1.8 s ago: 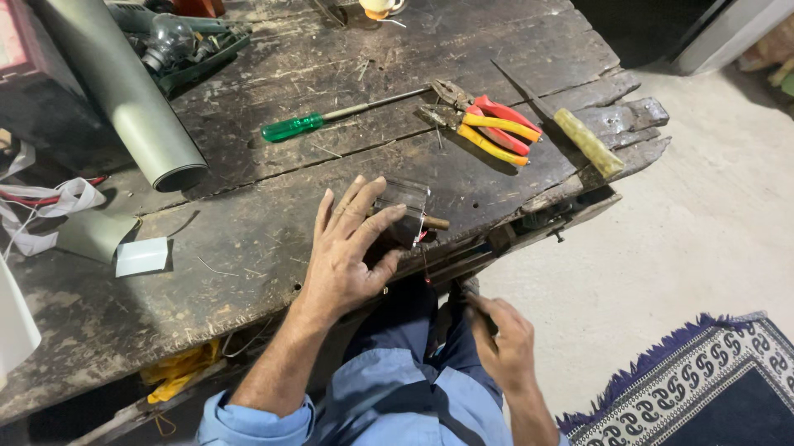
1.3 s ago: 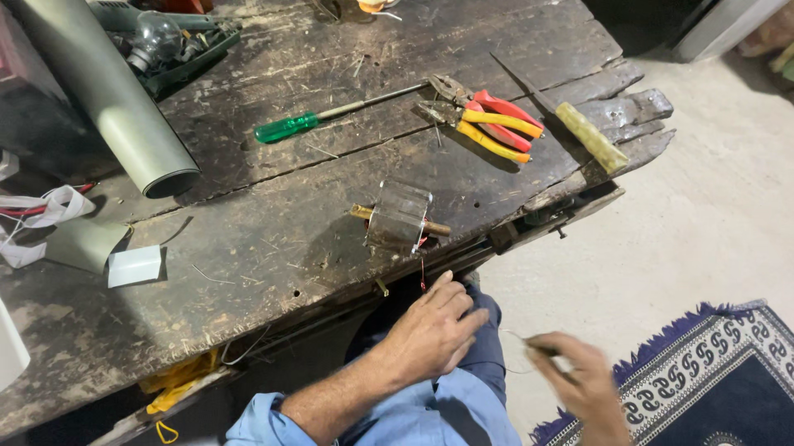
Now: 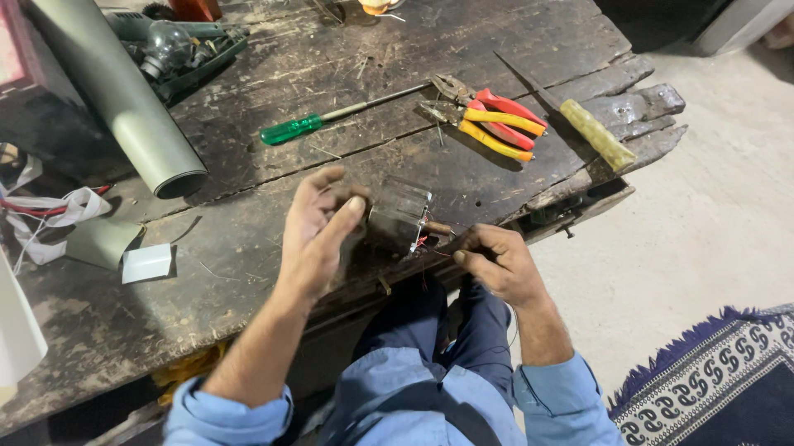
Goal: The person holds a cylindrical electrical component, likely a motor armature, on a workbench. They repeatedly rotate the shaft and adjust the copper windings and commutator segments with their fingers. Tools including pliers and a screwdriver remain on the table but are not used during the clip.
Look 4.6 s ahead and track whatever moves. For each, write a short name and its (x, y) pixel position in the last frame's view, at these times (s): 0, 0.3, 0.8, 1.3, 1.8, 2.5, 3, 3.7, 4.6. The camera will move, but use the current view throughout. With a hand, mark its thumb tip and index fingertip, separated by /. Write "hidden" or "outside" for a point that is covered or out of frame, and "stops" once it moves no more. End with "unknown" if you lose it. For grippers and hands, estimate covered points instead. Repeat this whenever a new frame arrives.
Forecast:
metal motor core with shaft: (399, 217) (398, 217) (400, 217) (397, 215) (399, 215) (402, 207) (402, 203) (389, 206) (421, 216)
thin copper wire: (444, 253) (431, 251) (420, 257) hidden hidden hidden (480, 294) hidden (480, 281)
left hand: (358, 203)/(344, 167) (390, 195)/(392, 169) (370, 189)/(367, 168) (349, 208)/(343, 190) (346, 216)/(353, 210) (353, 244)/(351, 204) (350, 226)/(357, 186) (335, 205)/(358, 183) (352, 251)/(353, 231)
right hand: (459, 258)/(463, 257) (438, 260)/(439, 258) (422, 261)/(430, 253) (432, 249)/(423, 239) (445, 248)/(425, 226) (444, 222)/(433, 209) (451, 221)/(447, 201) (445, 230)/(427, 213) (464, 203)/(454, 201)

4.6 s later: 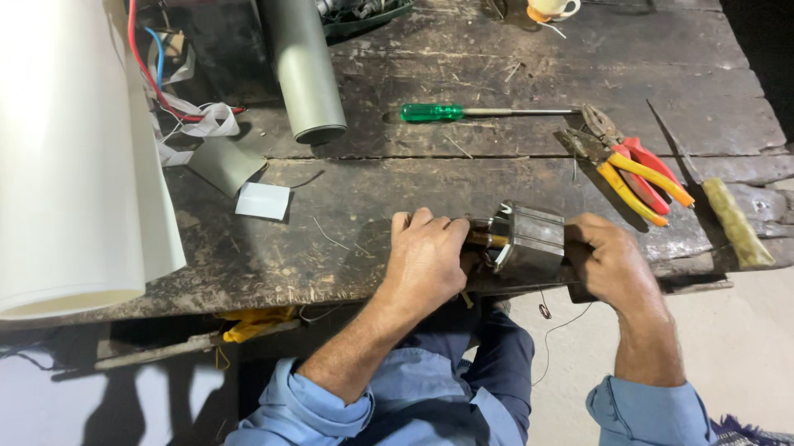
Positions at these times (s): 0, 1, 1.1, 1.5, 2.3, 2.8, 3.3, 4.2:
metal motor core with shaft: (530, 243) (519, 255) (512, 255) (492, 250) (517, 247) (514, 250) (517, 246) (514, 239)
thin copper wire: (561, 326) (555, 363) (557, 369) (544, 311) hidden hidden hidden (501, 305)
left hand: (451, 255)/(460, 236) (458, 233)/(489, 221) (459, 237)/(485, 225) (462, 229)/(473, 222) (502, 298)/(559, 274) (503, 294)/(558, 273) (510, 286)/(567, 258) (496, 317)/(494, 343)
right hand: (571, 244)/(561, 238) (573, 302)/(571, 292) (573, 307)/(572, 299) (570, 335)/(567, 322) (527, 328)/(519, 352) (508, 383)/(521, 418) outside (527, 317)/(526, 309)

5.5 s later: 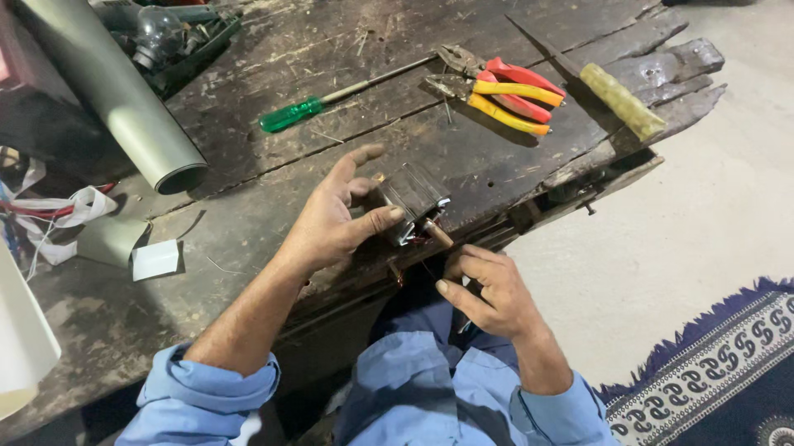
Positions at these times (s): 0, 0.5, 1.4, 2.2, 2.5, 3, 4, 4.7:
thin copper wire: (429, 270) (425, 271) (425, 253) hidden hidden hidden hidden (524, 324)
left hand: (401, 217)/(382, 147) (414, 206)/(437, 161) (372, 177)/(365, 147) (376, 182)/(374, 154) (374, 187)/(377, 169) (359, 219)/(374, 185) (356, 204)/(362, 191) (364, 211)/(375, 182)
right hand: (443, 287)/(451, 282) (436, 285)/(445, 282) (433, 250)/(450, 246) (448, 247)/(442, 230) (457, 243)/(437, 221) (456, 237)/(441, 219) (473, 220)/(469, 210) (490, 222)/(475, 207)

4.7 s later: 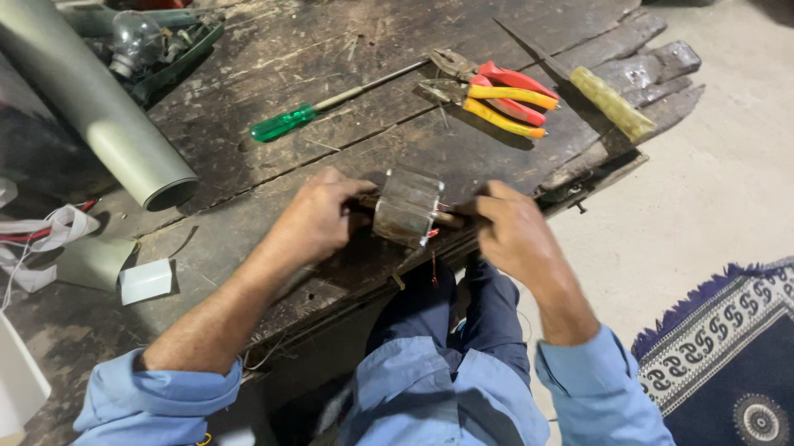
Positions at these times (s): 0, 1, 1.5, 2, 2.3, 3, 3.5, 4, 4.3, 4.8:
metal motor core with shaft: (407, 207) (467, 205) (440, 219) (436, 224) (419, 226) (418, 227) (419, 221) (413, 208) stops
thin copper wire: (526, 325) (515, 303) (503, 312) hidden hidden hidden (536, 368) (506, 370) (553, 368) (433, 270)
left hand: (360, 219)/(370, 188) (384, 224)/(398, 201) (360, 225)/(385, 204) (355, 231)/(379, 210) (362, 243)/(383, 171) (443, 260)/(440, 198) (434, 257)/(439, 192) (473, 346)/(513, 325) (486, 334)/(484, 314) (415, 275)/(423, 299)
right hand: (487, 225)/(472, 210) (530, 251)/(524, 228) (471, 240)/(486, 210) (472, 237)/(490, 255) (461, 247)/(460, 254) (466, 276)/(478, 302) (542, 368)/(555, 388) (511, 395)/(509, 370) (572, 384)/(578, 373) (455, 272)/(450, 260)

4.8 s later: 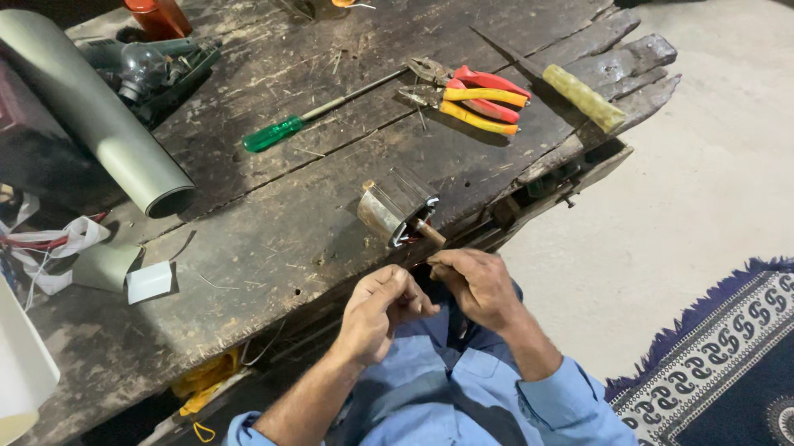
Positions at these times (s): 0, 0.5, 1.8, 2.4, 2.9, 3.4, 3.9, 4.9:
thin copper wire: (419, 266) (424, 287) (416, 257) (412, 243) (340, 212) (395, 224) (452, 236) (487, 269)
left hand: (401, 272)/(411, 295) (379, 261)/(391, 262) (358, 171)/(353, 142) (365, 177)/(362, 151) (342, 185)/(337, 177) (357, 197)/(359, 178) (354, 193)/(354, 165) (364, 204)/(378, 185)
right hand: (441, 269)/(434, 256) (445, 285)/(452, 275) (423, 259)/(437, 252) (428, 247)/(421, 234) (431, 244)/(422, 234) (427, 241)/(422, 223) (466, 246)/(465, 236) (505, 281)/(498, 270)

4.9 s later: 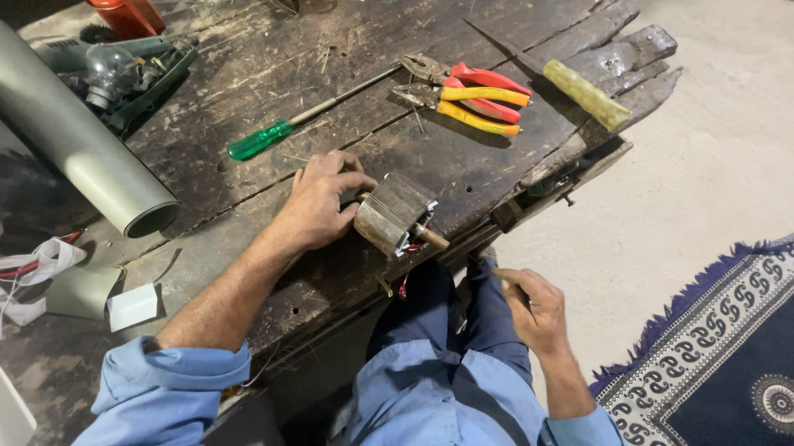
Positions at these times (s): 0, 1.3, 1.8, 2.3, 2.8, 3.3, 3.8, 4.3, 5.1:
metal motor core with shaft: (396, 214) (461, 240) (444, 226) (392, 213) (390, 222) (390, 216) (384, 212) stops
thin copper wire: (486, 271) (504, 305) hidden hidden hidden hidden (528, 365) (404, 279) (427, 280)
left hand: (358, 209)/(372, 189) (386, 245)/(404, 225) (372, 233)/(391, 213) (417, 267)/(433, 199) (411, 262)/(425, 208) (412, 260)/(418, 195) (481, 371)/(477, 344) (388, 288)/(402, 309) (336, 210)/(320, 174)
right hand: (505, 284)/(498, 272) (498, 264)/(504, 222) (486, 243)/(493, 231) (439, 252)/(449, 259) (441, 275)/(460, 298) (496, 364)/(495, 369) (537, 372)/(539, 365) (425, 273)/(421, 265) (448, 282)/(451, 277)

